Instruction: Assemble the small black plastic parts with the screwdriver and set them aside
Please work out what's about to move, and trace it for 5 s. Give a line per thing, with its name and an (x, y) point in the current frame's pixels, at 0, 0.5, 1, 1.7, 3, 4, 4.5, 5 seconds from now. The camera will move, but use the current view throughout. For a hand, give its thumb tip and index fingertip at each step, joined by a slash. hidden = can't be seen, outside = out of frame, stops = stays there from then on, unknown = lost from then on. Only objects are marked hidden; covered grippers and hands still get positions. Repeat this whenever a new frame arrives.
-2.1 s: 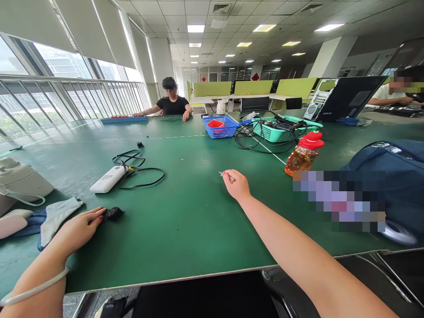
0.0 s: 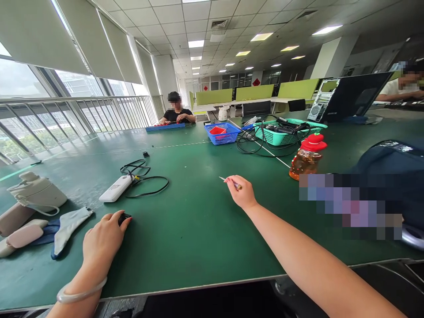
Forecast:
small screwdriver: (231, 183) (231, 183) (230, 183) (222, 189) (228, 190) (220, 205) (222, 201) (224, 196)
black plastic housing: (125, 218) (120, 220) (118, 221) (171, 219) (208, 192) stops
left hand: (128, 215)/(125, 212) (127, 215)/(121, 216) (125, 216)/(116, 216) (172, 223)/(174, 211) (213, 194)/(211, 189) stops
right hand: (229, 180)/(225, 185) (228, 179)/(225, 185) (228, 180)/(224, 185) (218, 188)/(215, 191) (221, 183)/(221, 195) (213, 203)/(217, 208) (215, 199)/(218, 205) (218, 194)/(219, 200)

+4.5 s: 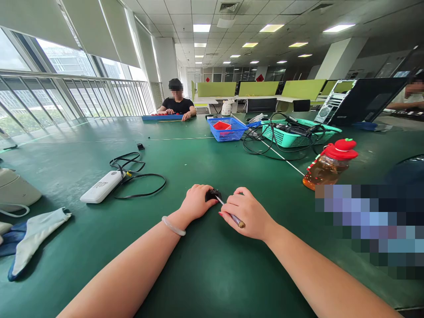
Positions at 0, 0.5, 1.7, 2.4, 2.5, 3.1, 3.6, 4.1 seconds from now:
small screwdriver: (231, 214) (235, 207) (241, 198) (241, 198) (240, 199) (236, 189) (229, 192) (230, 196)
left hand: (215, 199)/(214, 193) (216, 200)/(213, 192) (216, 203)/(217, 189) (218, 202)/(220, 191) (218, 201)/(219, 191) (206, 191)/(207, 190) (217, 199)/(218, 193) (208, 194)/(209, 190)
right hand: (223, 211)/(225, 218) (227, 204)/(227, 211) (233, 189)/(234, 203) (232, 192)/(232, 202) (231, 193)/(231, 203) (231, 191)/(228, 188) (229, 197)/(221, 192) (232, 203)/(220, 201)

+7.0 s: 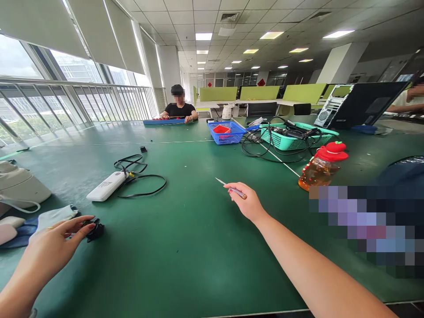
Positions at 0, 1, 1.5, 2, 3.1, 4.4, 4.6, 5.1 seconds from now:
small screwdriver: (232, 188) (231, 189) (231, 189) (231, 190) (231, 189) (228, 190) (228, 191) (228, 202)
black plastic housing: (95, 231) (93, 228) (95, 233) (95, 233) (100, 229) (210, 194) stops
left hand: (89, 223)/(90, 219) (100, 228)/(97, 221) (84, 224)/(88, 219) (80, 222)/(85, 212) (97, 230)/(111, 212) (209, 196)/(212, 188) (211, 194)/(213, 185) (210, 194)/(208, 188)
right hand: (230, 191)/(224, 189) (229, 192)/(223, 190) (229, 192)/(223, 190) (229, 192)/(223, 190) (230, 192)/(223, 190) (224, 199)/(220, 188) (224, 198)/(221, 187) (220, 201)/(218, 202)

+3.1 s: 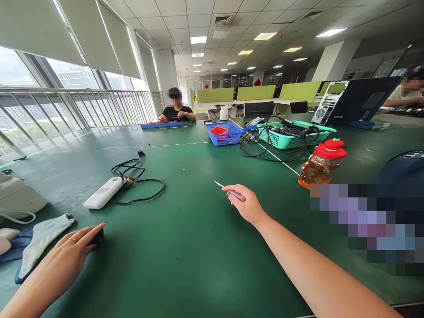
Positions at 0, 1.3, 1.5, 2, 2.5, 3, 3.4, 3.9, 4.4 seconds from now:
small screwdriver: (230, 191) (227, 193) (227, 194) (227, 205) (223, 209) (225, 205) (224, 206) (227, 200) (228, 199)
black plastic housing: (97, 238) (209, 197) (211, 195) (208, 194) stops
left hand: (94, 239)/(108, 220) (208, 199)/(211, 190) (210, 197)/(212, 188) (209, 197)/(208, 191) stops
right hand: (229, 195)/(222, 192) (224, 202)/(218, 191) (223, 201)/(219, 190) (219, 205)/(217, 206) (216, 211)/(215, 211) (217, 207)/(217, 211) (217, 207)/(216, 210) (219, 201)/(218, 205) (220, 200)/(218, 202)

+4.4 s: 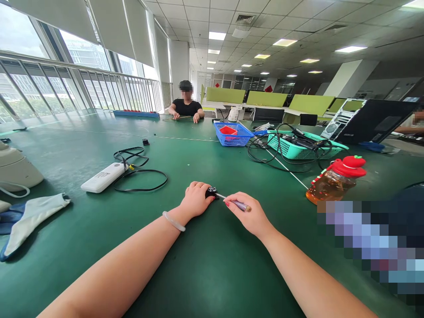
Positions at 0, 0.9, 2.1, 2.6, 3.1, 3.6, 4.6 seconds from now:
small screwdriver: (235, 202) (231, 206) (235, 200) (245, 197) (239, 201) stops
black plastic housing: (211, 193) (211, 192) (213, 195) (215, 197) (216, 200) (216, 201) (218, 195)
small black plastic insert: hidden hidden (216, 183) (227, 196) stops
left hand: (213, 196)/(211, 191) (212, 196)/(214, 189) (215, 200)/(214, 184) (217, 203)/(220, 190) (220, 208)/(223, 195) (220, 208)/(221, 195) (218, 199)/(224, 190)
right hand: (227, 202)/(224, 204) (225, 207)/(221, 208) (229, 200)/(225, 200) (241, 188)/(237, 199) (232, 194)/(229, 203) (236, 193)/(235, 207) (236, 195)/(231, 203)

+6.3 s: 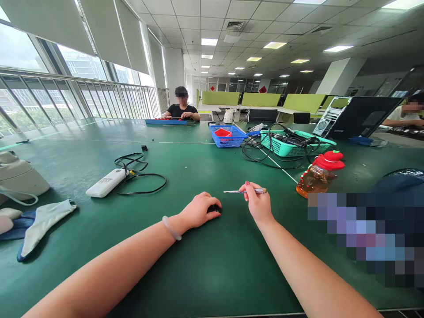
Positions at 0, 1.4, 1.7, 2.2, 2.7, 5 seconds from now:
black plastic housing: (215, 209) (94, 228) (94, 227) (93, 228) (95, 228) (98, 230)
left hand: (220, 215)/(221, 210) (78, 219)/(94, 211) (75, 221)/(95, 211) (77, 222)/(94, 214) (79, 224)/(95, 213) unknown
right hand: (246, 182)/(240, 194) (241, 184)/(236, 196) (240, 183)/(236, 195) stops

